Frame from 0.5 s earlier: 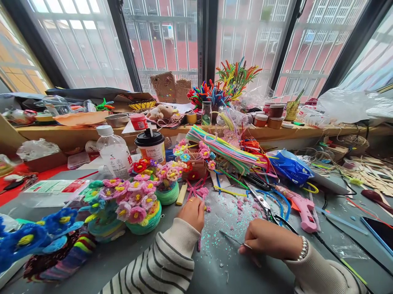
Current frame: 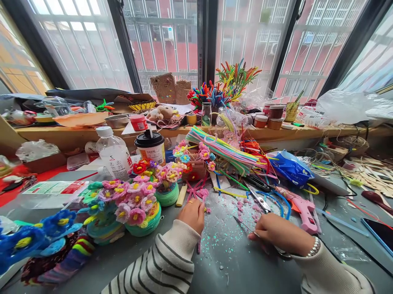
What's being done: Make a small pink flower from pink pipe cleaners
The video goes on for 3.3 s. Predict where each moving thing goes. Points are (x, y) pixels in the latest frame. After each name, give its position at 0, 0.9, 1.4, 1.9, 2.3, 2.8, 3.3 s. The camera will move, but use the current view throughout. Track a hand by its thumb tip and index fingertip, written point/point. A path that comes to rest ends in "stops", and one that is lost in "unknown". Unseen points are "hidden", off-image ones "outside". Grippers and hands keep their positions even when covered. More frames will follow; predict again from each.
thin metal tweezers: (244, 227) (237, 226) (232, 251) (234, 257) (234, 268) (240, 256) (233, 257)
right hand: (248, 238)/(261, 259) (241, 240)/(252, 259) (236, 256)/(250, 279) (243, 267)/(253, 283) (247, 273)/(256, 284) (251, 268)/(260, 281) (242, 269)/(256, 283)

